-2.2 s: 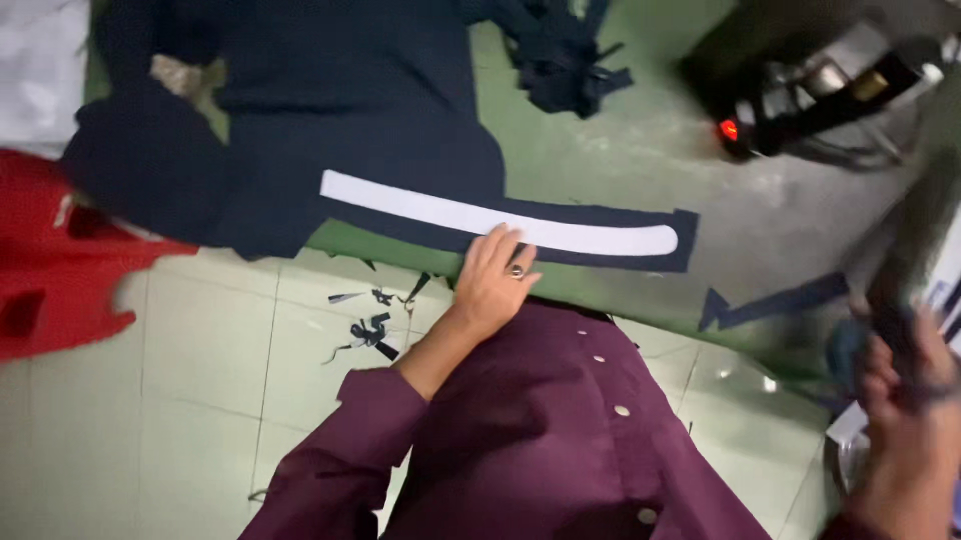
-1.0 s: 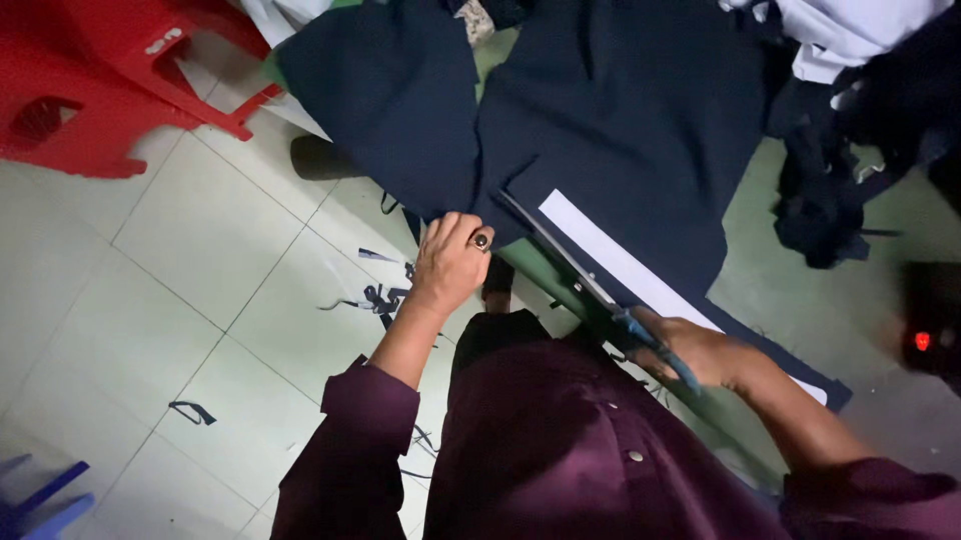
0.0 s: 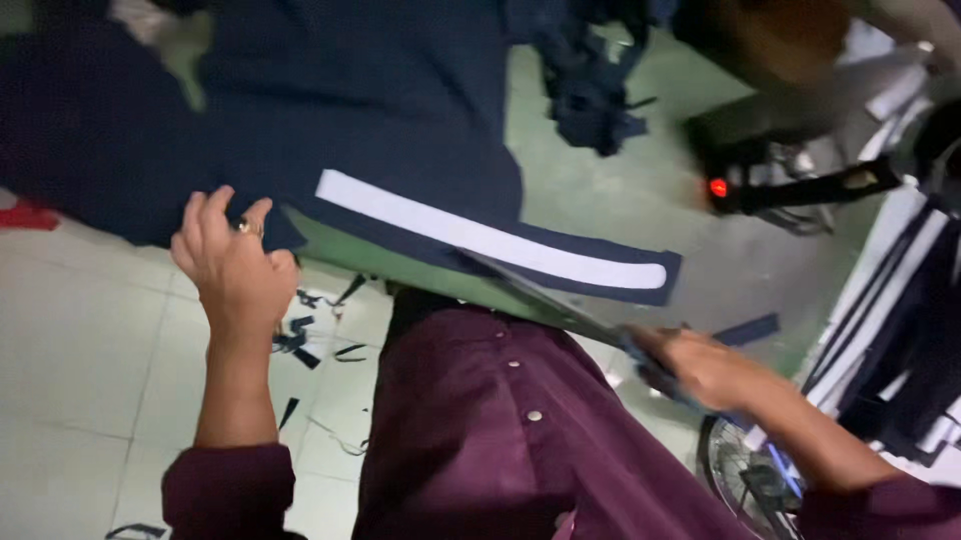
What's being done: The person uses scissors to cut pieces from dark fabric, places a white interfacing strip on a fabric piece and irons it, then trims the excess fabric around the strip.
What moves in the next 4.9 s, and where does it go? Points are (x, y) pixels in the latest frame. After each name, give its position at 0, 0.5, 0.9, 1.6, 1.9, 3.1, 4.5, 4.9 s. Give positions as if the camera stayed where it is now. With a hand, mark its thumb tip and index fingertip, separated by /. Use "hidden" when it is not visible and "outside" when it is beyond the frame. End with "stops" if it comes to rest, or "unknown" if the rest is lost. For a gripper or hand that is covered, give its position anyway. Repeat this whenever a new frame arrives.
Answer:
large tailor's scissors with blue handles: (593, 324) (820, 315) (767, 281) (754, 270) (754, 272) (710, 274) (783, 268) (775, 255)
thin dark fabric offcut: hidden hidden hidden hidden hidden (616, 240) (599, 216) (599, 215)
left hand: (277, 253)/(275, 210) (593, 294)/(539, 261) (621, 295)/(547, 270) (620, 294)/(541, 270) (621, 295)/(539, 270) (624, 295)/(543, 269) (623, 237)/(591, 222) (595, 283)/(543, 260)
right hand: (640, 363)/(637, 355) (884, 362)/(851, 334) (829, 316)/(798, 286) (807, 299)/(780, 276) (812, 300)/(784, 279) (772, 307)/(745, 292) (850, 304)/(816, 271) (838, 283)/(801, 246)

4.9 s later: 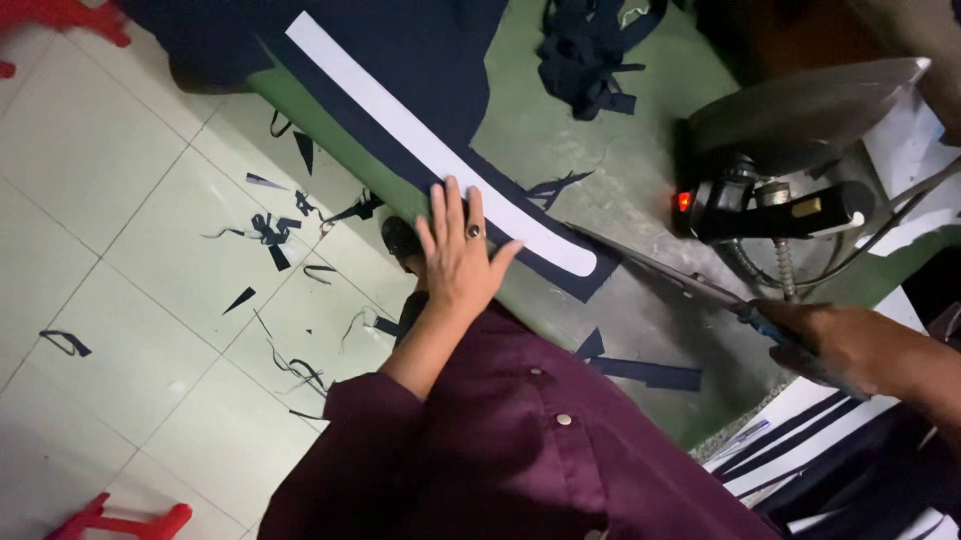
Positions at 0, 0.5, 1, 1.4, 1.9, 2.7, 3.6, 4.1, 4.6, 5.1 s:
large tailor's scissors with blue handles: (721, 299) (674, 295) (664, 301) (644, 280) (662, 283) (595, 260) (557, 254) (549, 229) (519, 195) (479, 162)
left hand: (519, 240)/(475, 189) (527, 250)/(477, 195) (526, 249)/(477, 194) (527, 250)/(476, 194) (527, 249)/(477, 193) (527, 247)/(476, 191) (432, 152)/(381, 83) (431, 151)/(377, 81) (427, 148)/(373, 79) (370, 104)/(342, 59)
right hand: (770, 349)/(752, 302) (729, 365)/(705, 304) (701, 363)/(699, 340) (674, 355)/(677, 301) (707, 341)/(705, 328) (661, 329)/(629, 294) (585, 316)/(579, 304) (571, 288)/(576, 249) (540, 244)/(540, 224) (492, 204)/(495, 197)

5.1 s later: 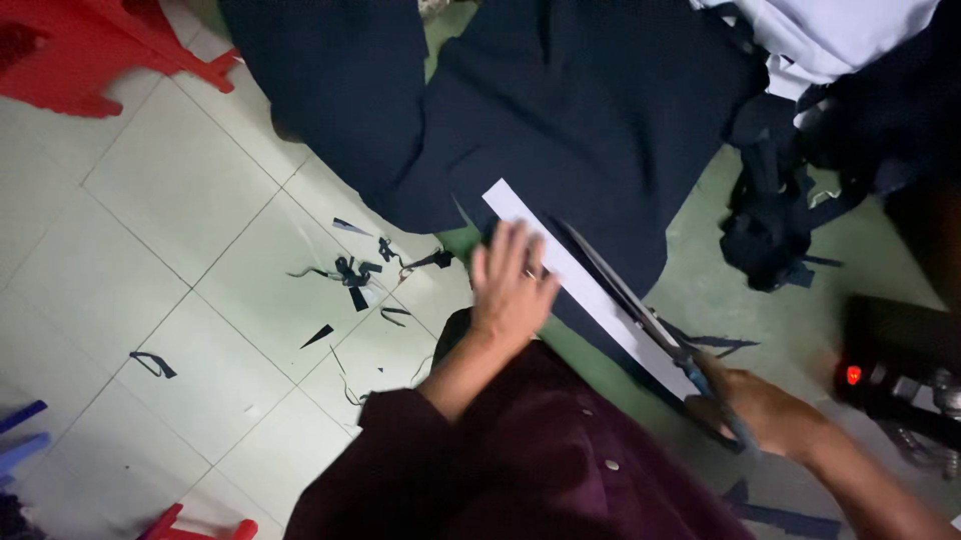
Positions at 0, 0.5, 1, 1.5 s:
large tailor's scissors with blue handles: (661, 336) (634, 309) (606, 273) (599, 250)
left hand: (558, 274)/(536, 232) (481, 194)/(467, 118) (483, 200)/(454, 117) (476, 205)/(451, 115)
right hand: (684, 393)/(674, 370) (652, 368)/(655, 346) (625, 340)/(639, 326) (625, 301)/(631, 279)

